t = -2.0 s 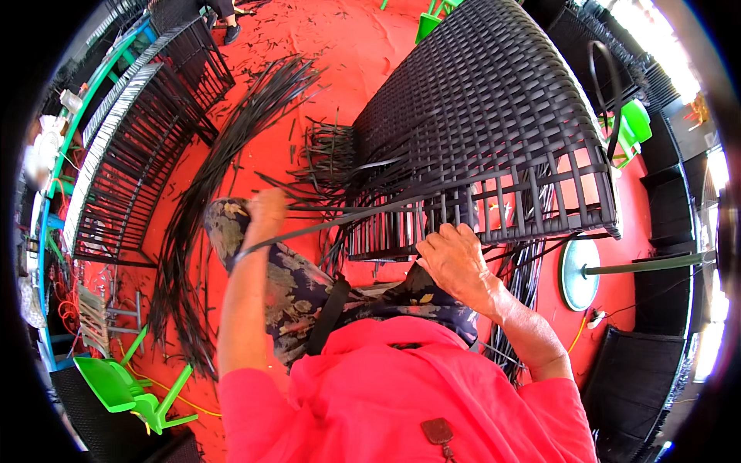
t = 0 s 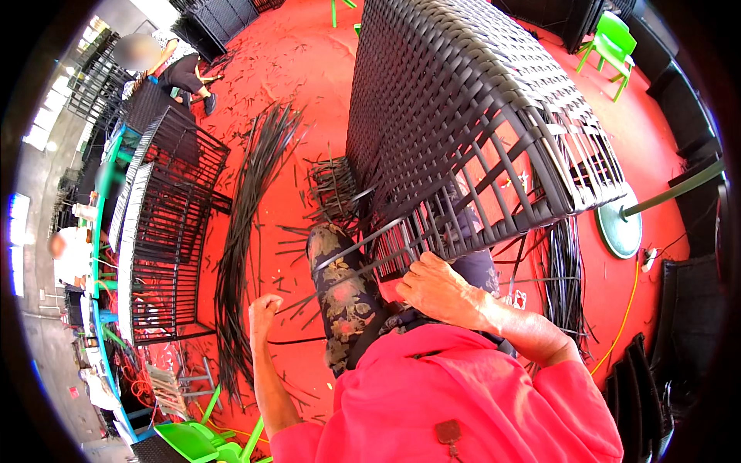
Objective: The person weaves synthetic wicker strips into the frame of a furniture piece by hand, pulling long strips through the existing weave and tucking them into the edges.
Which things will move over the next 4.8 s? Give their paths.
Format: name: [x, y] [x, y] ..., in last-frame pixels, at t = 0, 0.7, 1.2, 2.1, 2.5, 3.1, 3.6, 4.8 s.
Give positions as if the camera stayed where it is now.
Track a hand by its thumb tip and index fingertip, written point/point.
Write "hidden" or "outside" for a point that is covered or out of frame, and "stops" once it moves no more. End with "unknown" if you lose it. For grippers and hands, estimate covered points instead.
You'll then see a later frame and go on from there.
black woven wicker furniture frame: [469, 133] [474, 115] [465, 88] [410, 101] [407, 103] [437, 98] [435, 105] [447, 127]
left hand: [280, 303]/[280, 299] [429, 210]/[432, 199] [430, 158]/[441, 142] [346, 171]/[345, 153] [336, 167]/[337, 149] [411, 171]/[402, 131] [442, 190]/[430, 141] [418, 247]/[415, 226]
right hand: [411, 296]/[414, 293] [591, 250]/[598, 224] [544, 252]/[566, 194] [514, 146]/[512, 120] [503, 138]/[499, 117] [562, 128]/[548, 106] [580, 124]/[564, 111] [603, 119]/[584, 105]

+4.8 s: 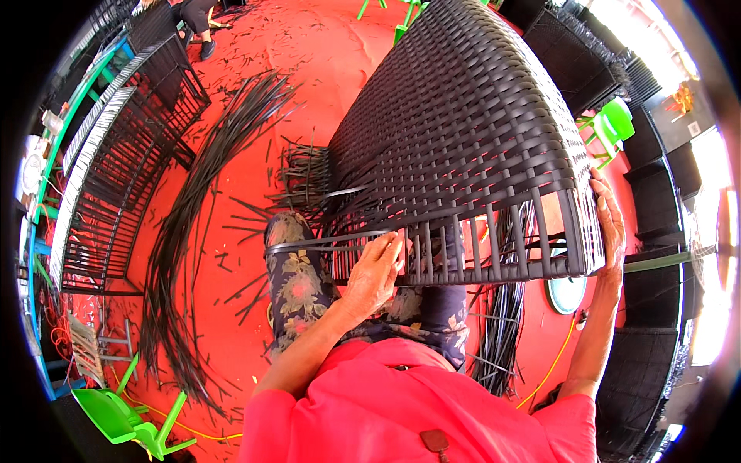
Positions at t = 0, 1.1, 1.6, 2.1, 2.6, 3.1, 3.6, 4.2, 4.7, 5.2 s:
long black wicker strip: hidden hidden hidden [359, 218] [286, 242] [302, 269] [353, 253] [335, 276] [518, 325] [518, 320]
left hand: [396, 262]/[401, 240] [425, 250]/[427, 236] [435, 240]/[441, 224] [299, 228]/[307, 211] [115, 275]/[113, 262] [148, 303]/[149, 296] [303, 306]/[312, 293] [455, 361]/[488, 349] [462, 249]/[465, 232] [460, 227]/[458, 219]

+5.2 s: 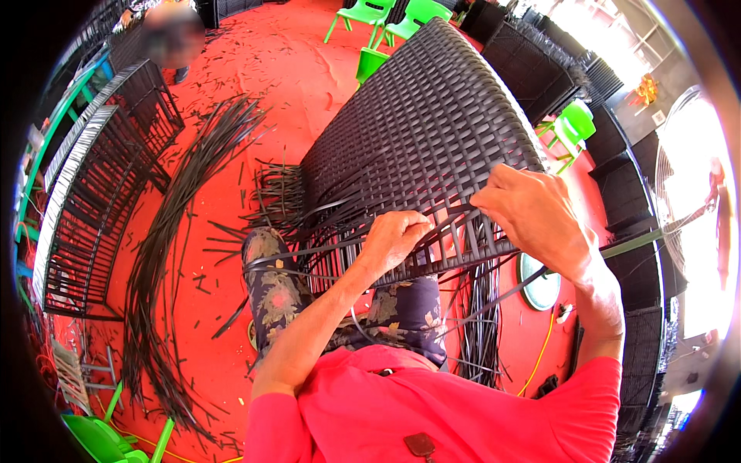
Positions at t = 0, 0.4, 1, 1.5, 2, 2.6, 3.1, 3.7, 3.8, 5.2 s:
black woven wicker furniture frame: [428, 156] [424, 153] [414, 155] [414, 158] [415, 158] [410, 158] [412, 158] [415, 160] [412, 160] [411, 165]
long black wicker strip: [492, 303] [492, 304] [486, 312] [484, 319] [482, 319] [469, 310] [465, 311] [466, 315] [465, 315] [259, 251]
left hand: [427, 226]/[424, 220] [432, 223]/[437, 230] [403, 220]/[403, 227] [394, 224]/[395, 232] [404, 232]/[412, 231] [379, 232]/[380, 239] [372, 235]/[381, 239] [384, 243]/[391, 229] [384, 242]/[392, 230] [141, 345]/[144, 341]
right hand: [494, 215]/[494, 205] [458, 211]/[461, 207] [438, 209]/[444, 207] [415, 224]/[426, 219] [416, 218]/[421, 212] [405, 208]/[409, 208] [394, 227]/[400, 222] [403, 231]/[403, 226] [403, 232]/[401, 225] [524, 210]/[533, 179]

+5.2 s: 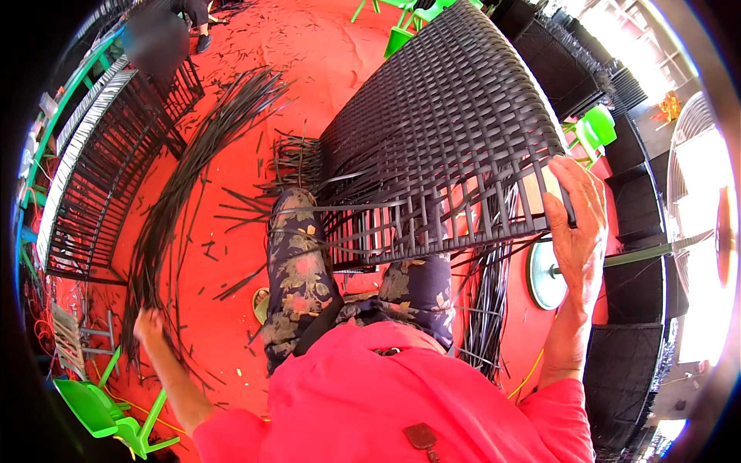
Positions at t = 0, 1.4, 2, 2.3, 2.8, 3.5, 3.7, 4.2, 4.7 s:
black woven wicker furniture frame: [446, 139] [461, 137] [474, 129] [469, 134] [461, 140] [460, 138] [461, 134] [465, 131] [467, 129]
left hand: [147, 302]/[151, 299] [393, 223]/[394, 218] [457, 201]/[463, 197] [444, 207]/[445, 200] [433, 207]/[434, 204] [400, 227]/[403, 218] [405, 230]/[404, 218] [429, 203]/[426, 191] [463, 209]/[461, 191]
right hand: [549, 197]/[560, 168] [536, 204]/[536, 182] [556, 197]/[560, 175] [548, 203]/[551, 186] [547, 205]/[547, 190] [564, 200]/[560, 186] [577, 196]/[572, 180] [578, 197]/[573, 183] [581, 198]/[577, 184]

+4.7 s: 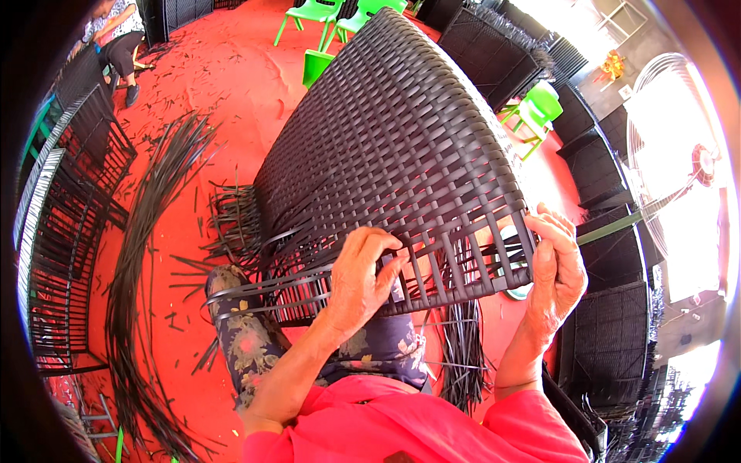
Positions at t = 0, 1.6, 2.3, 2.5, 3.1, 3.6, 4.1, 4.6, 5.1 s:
black woven wicker furniture frame: [388, 174] [384, 188] [379, 191] [379, 190] [387, 196] [362, 162] [266, 189] [258, 185] [265, 180]
bunch of black wicker strip ends: [261, 289] [261, 289] [246, 296] [238, 290] [262, 310] [307, 317] [413, 324] [402, 293] [433, 296]
left hand: [402, 261]/[395, 243] [359, 292]/[359, 276] [295, 297]/[287, 272] [266, 274]/[264, 252] [243, 311]/[240, 301] [321, 336]/[294, 305] [249, 326]/[238, 314] [246, 326]/[231, 312] [244, 332]/[221, 308]
right hand: [540, 239]/[533, 220] [556, 233]/[544, 213] [550, 235]/[542, 212] [545, 233]/[536, 214] [536, 239]/[526, 223] [309, 405]/[271, 366] [323, 380]/[311, 368] [416, 238]/[398, 229] [384, 275]/[357, 274]

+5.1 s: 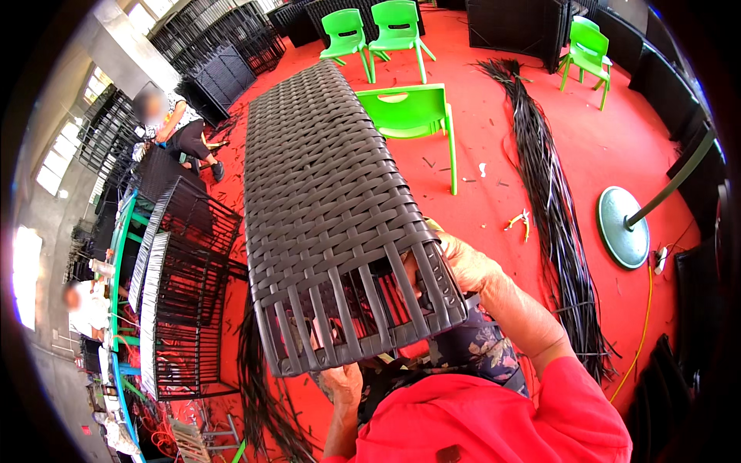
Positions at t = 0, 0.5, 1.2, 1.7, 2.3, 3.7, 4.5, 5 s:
black woven wicker furniture frame: [330, 226] [326, 227] [328, 222] [358, 209] [464, 215] [454, 260] [447, 266] [444, 253]
bunch of black wicker strip ends: [472, 296] [474, 304] [464, 318] [455, 316] [502, 337] [507, 322] stops
left hand: [346, 344]/[325, 328] [342, 343]/[318, 326] [336, 344]/[315, 327] [230, 372]/[220, 354] [429, 339]/[421, 278] [406, 307]/[393, 244] [389, 304]/[374, 241] [382, 287]/[371, 225]
right hand: [425, 284]/[406, 285] [435, 285]/[402, 290] [422, 293]/[388, 288] [434, 292]/[394, 309] [506, 348]/[510, 346] [543, 384]/[552, 380] unknown

